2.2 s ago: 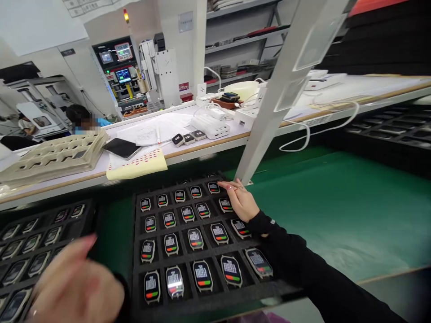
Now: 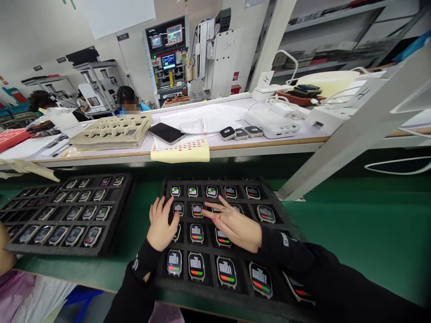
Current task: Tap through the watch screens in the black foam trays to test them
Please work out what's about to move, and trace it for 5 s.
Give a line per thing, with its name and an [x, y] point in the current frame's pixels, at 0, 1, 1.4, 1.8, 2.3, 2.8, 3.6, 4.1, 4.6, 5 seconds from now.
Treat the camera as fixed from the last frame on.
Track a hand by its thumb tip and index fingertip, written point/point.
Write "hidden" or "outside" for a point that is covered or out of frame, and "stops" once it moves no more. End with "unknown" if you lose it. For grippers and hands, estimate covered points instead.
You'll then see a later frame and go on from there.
left hand: [176, 212]/[173, 198] [175, 223]/[172, 205] [170, 227]/[161, 211] [167, 225]/[156, 211] [164, 225]/[156, 213] [165, 224]/[156, 212] [166, 225]/[156, 212] [170, 229]/[160, 212] stops
right hand: [212, 218]/[198, 213] [237, 220]/[220, 213] [244, 219]/[227, 211] [255, 224]/[236, 212] [243, 198]/[231, 198] [290, 215]/[267, 204] [268, 197]/[252, 196] [255, 245]/[233, 235] [245, 252]/[224, 240] [228, 247]/[208, 236]

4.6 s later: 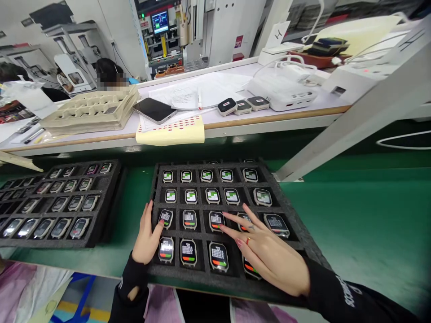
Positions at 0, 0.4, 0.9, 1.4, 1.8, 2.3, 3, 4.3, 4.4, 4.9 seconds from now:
left hand: [159, 219]/[151, 202] [159, 220]/[151, 202] [160, 219]/[150, 203] [161, 246]/[148, 221] [164, 250]/[148, 222] [170, 268]/[172, 249] [183, 277]/[199, 266] [179, 279]/[190, 267] [179, 278]/[190, 267] [184, 276]/[192, 264]
right hand: [237, 240]/[217, 228] [220, 236]/[200, 225] [214, 238]/[194, 227] [247, 278]/[218, 263] [258, 283]/[225, 262] [304, 295]/[267, 268] outside/[327, 284] [289, 274]/[254, 256] [295, 288]/[259, 267] [296, 302]/[262, 276]

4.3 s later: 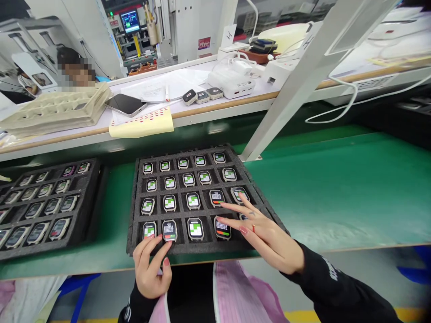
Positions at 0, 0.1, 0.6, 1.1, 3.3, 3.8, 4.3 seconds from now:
left hand: [161, 255]/[170, 243] [161, 255]/[170, 243] [166, 252]/[172, 239] [166, 249]/[171, 236] [127, 247]/[125, 233] [112, 281]/[110, 267] [115, 218]/[123, 209]
right hand: [242, 227]/[217, 219] [246, 236]/[220, 226] [248, 247]/[223, 233] [240, 214]/[220, 204] unknown

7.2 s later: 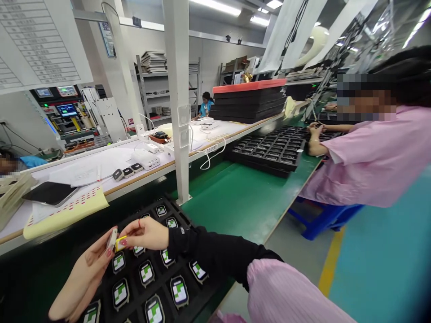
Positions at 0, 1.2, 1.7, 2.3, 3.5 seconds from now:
silver square smartwatch: [112, 239] [112, 265] [110, 262] stops
silver square smartwatch: [161, 211] [160, 216] [160, 215] [119, 243] [121, 241]
left hand: [116, 247]/[116, 228] [115, 278]/[117, 245] [116, 274]/[114, 245] [107, 253]/[111, 239] [112, 256]/[113, 241]
right hand: [120, 245]/[119, 241] [156, 207]/[160, 210] [158, 207]/[161, 210] [122, 236]/[123, 237] [124, 239]/[121, 232]

